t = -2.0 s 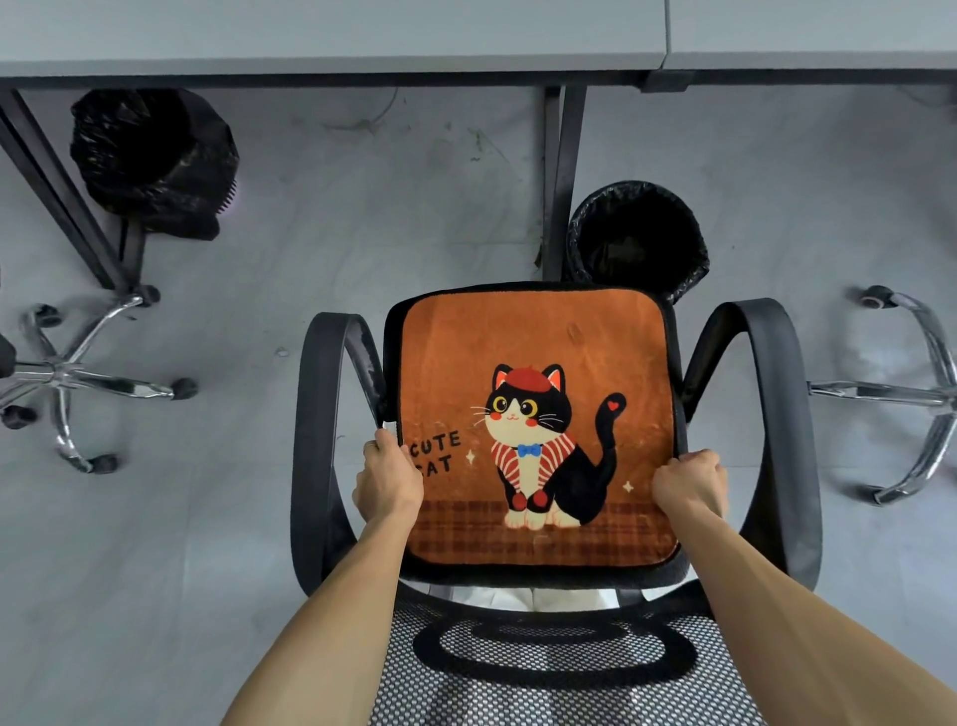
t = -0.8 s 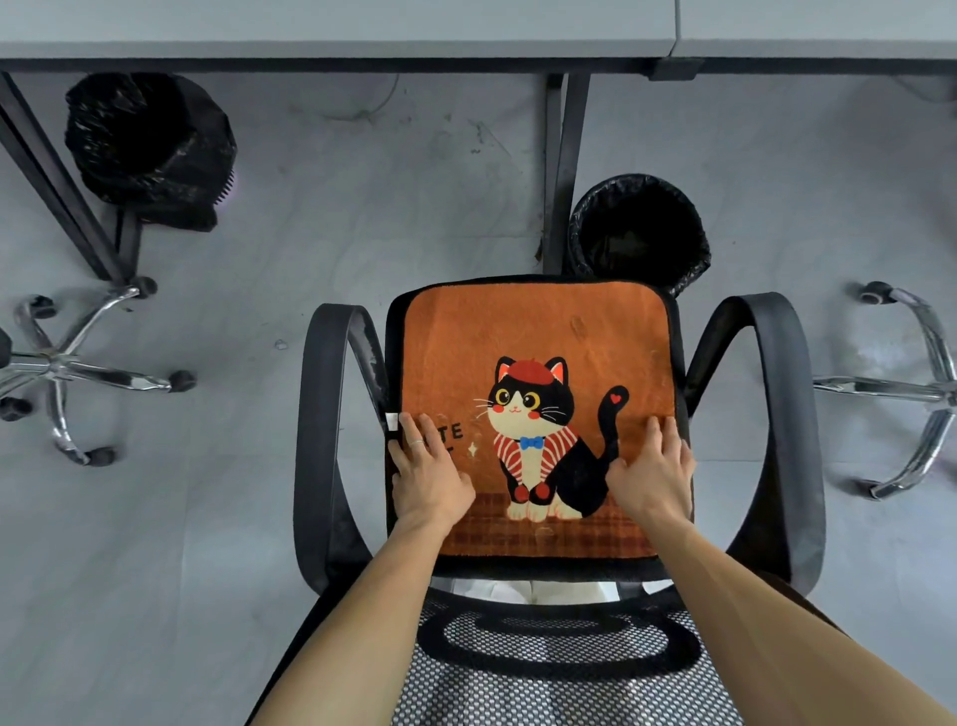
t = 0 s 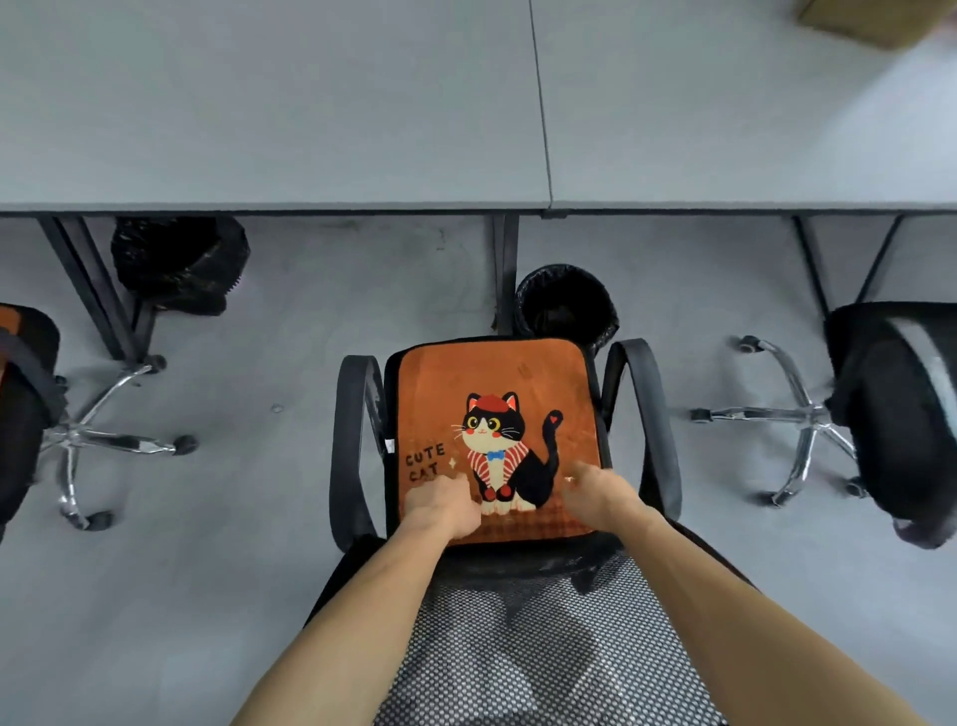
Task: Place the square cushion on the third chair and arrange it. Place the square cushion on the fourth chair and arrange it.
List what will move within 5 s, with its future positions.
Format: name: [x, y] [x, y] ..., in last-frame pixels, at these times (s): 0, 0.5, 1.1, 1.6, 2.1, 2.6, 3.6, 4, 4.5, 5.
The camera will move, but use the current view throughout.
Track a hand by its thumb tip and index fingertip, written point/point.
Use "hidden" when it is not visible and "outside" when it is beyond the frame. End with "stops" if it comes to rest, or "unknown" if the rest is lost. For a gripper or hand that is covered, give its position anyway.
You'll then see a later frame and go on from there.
left hand: [475, 500]/[457, 486] [450, 558]/[429, 473] unknown
right hand: [567, 483]/[569, 473] [645, 629]/[615, 547] unknown

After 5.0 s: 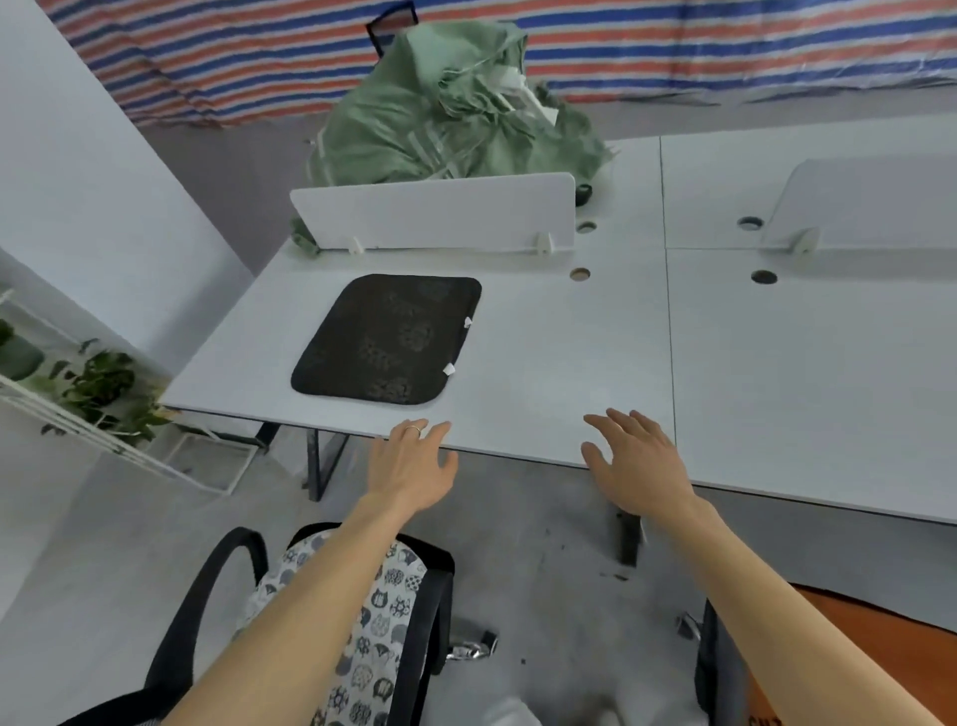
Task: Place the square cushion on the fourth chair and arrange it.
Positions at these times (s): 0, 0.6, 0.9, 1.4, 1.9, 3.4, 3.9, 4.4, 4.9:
orange square cat cushion: [389, 337] [389, 337] [389, 337] [397, 283] [517, 270] [586, 425] [850, 496] hidden hidden
left hand: [451, 449]/[445, 417] [446, 392]/[437, 369] [434, 396]/[432, 375] [389, 270]/[389, 270] [445, 200]/[447, 192] [497, 365]/[495, 370] [727, 329]/[731, 322] outside unknown
right hand: [589, 443]/[589, 414] [566, 408]/[581, 382] [567, 413]/[583, 385] [561, 416]/[581, 386] [566, 315]/[556, 359] [694, 429]/[700, 440] outside unknown

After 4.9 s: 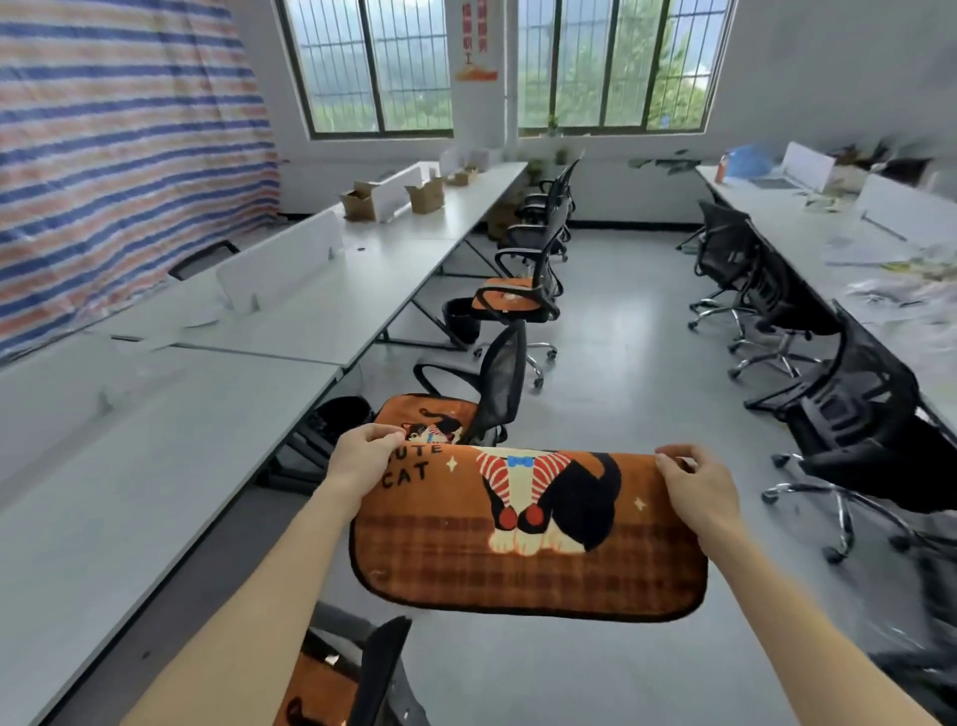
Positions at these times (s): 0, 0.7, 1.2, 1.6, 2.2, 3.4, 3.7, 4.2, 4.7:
orange square cat cushion: [528, 509] [609, 303] [627, 244] [616, 225] [622, 196] [595, 151] [578, 143] [543, 167] [536, 193]
left hand: [400, 430]/[407, 434] [530, 261]/[530, 261] [566, 216]/[565, 218] [568, 203]/[566, 206] [586, 177]/[584, 179] [565, 141]/[564, 142] [549, 134]/[547, 135] [522, 162]/[521, 164] [519, 193]/[520, 189]
right hand: [659, 453]/[653, 451] [706, 276]/[702, 279] [697, 223]/[695, 228] [673, 209]/[673, 213] [669, 186]/[668, 190] [623, 138]/[623, 140] [602, 126]/[600, 128] [551, 145]/[550, 147] [538, 180]/[538, 182]

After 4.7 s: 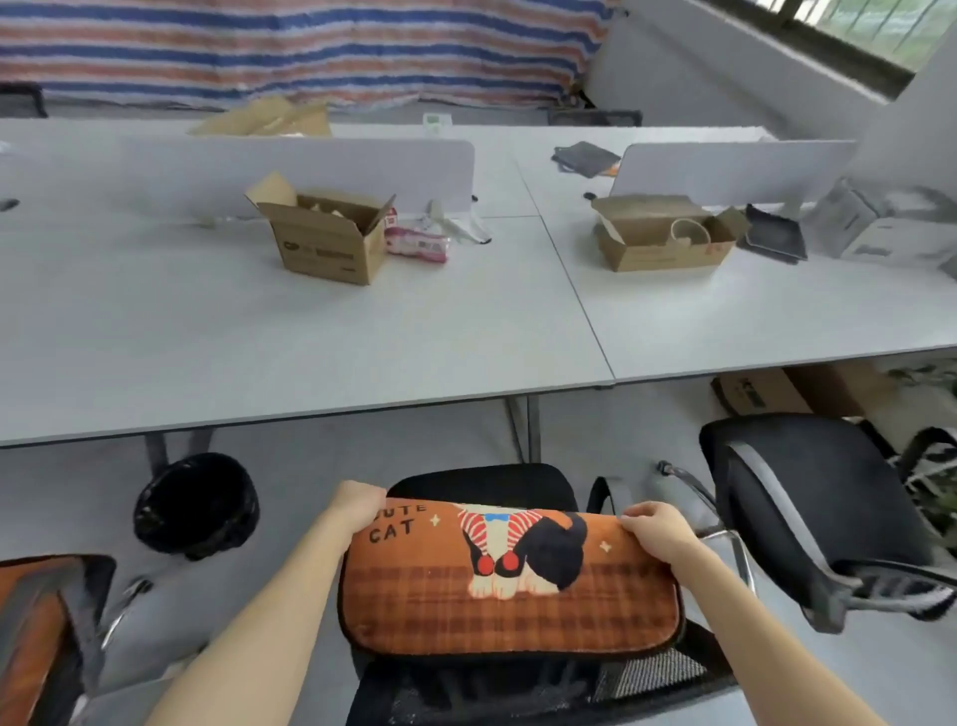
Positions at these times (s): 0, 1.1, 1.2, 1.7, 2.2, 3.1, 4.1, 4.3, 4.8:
orange square cat cushion: [508, 557] [494, 556] stops
left hand: [377, 504]/[380, 503] [405, 576]/[408, 559] [405, 578]/[408, 560] [407, 580]/[410, 559] [429, 579]/[421, 547] [460, 510]/[436, 485] [480, 580]/[441, 571] [483, 594]/[440, 580] [481, 597]/[440, 577]
right hand: [620, 523]/[621, 520] [572, 552]/[567, 532] [567, 558]/[565, 537] [561, 561]/[569, 538] [539, 550]/[552, 528] [501, 492]/[524, 468] [529, 575]/[564, 575] [533, 581]/[570, 582] [527, 583]/[568, 576]

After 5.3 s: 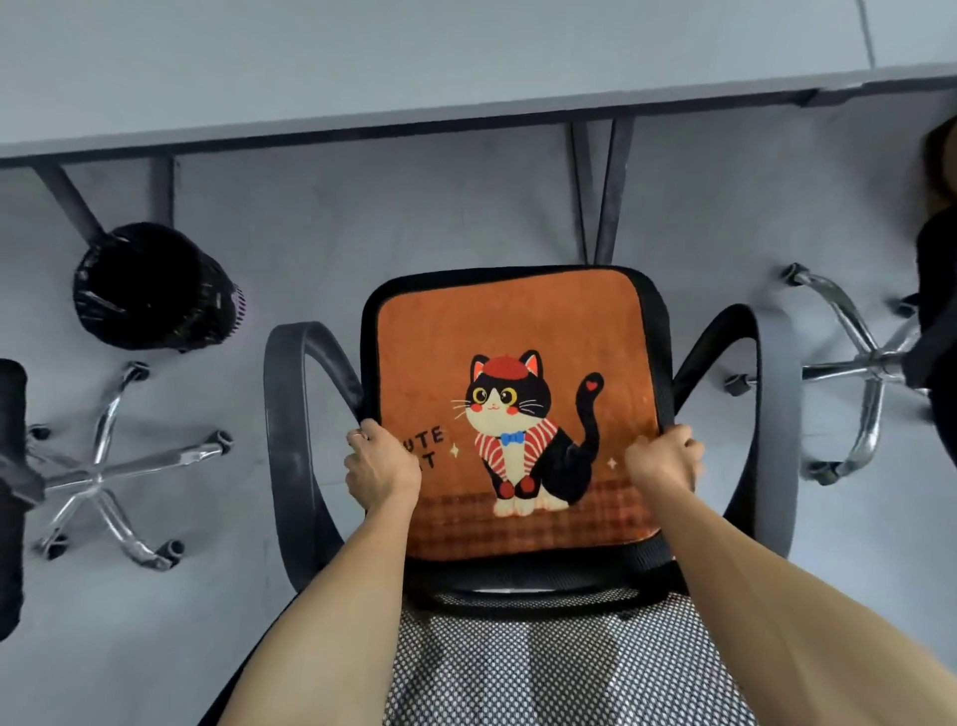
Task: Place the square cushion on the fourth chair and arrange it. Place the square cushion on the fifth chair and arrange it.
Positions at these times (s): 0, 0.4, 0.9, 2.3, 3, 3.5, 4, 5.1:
orange square cat cushion: [517, 415] [520, 408] [519, 405] [520, 405] [520, 408] [493, 454] [493, 454] hidden
left hand: [394, 449]/[373, 435] [378, 416]/[375, 418] [377, 410]/[374, 413] [376, 410]/[372, 411] [448, 426]/[413, 386] [427, 462]/[380, 377] unknown
right hand: [651, 443]/[675, 438] [659, 443]/[673, 444] [661, 437]/[670, 439] [662, 437]/[670, 438] [615, 449]/[630, 390] [596, 397]/[567, 321] unknown

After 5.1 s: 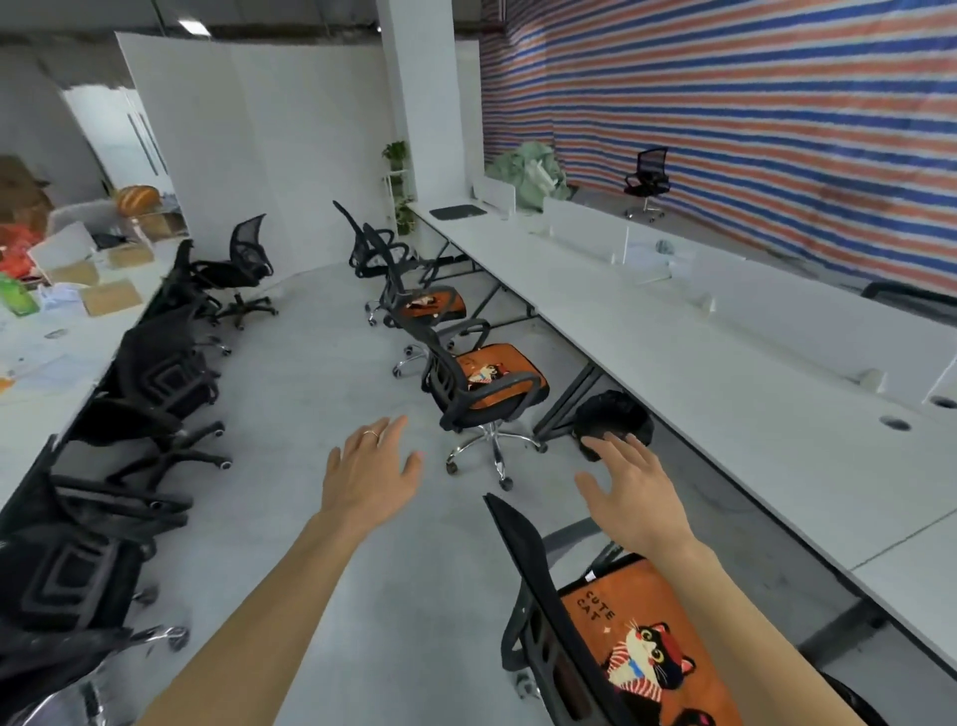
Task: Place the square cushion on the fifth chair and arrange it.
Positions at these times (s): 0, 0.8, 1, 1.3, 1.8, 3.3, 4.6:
left hand: [414, 449]/[402, 413] [320, 286]/[314, 267] [325, 265]/[320, 247] [322, 249]/[317, 234] [317, 248]/[313, 237] [355, 193]/[360, 188] [431, 209]/[436, 208]
right hand: [580, 471]/[587, 434] [407, 291]/[415, 278] [399, 271]/[407, 259] [387, 254]/[393, 246] [364, 242]/[369, 238] [380, 193]/[388, 192] [440, 213]/[447, 216]

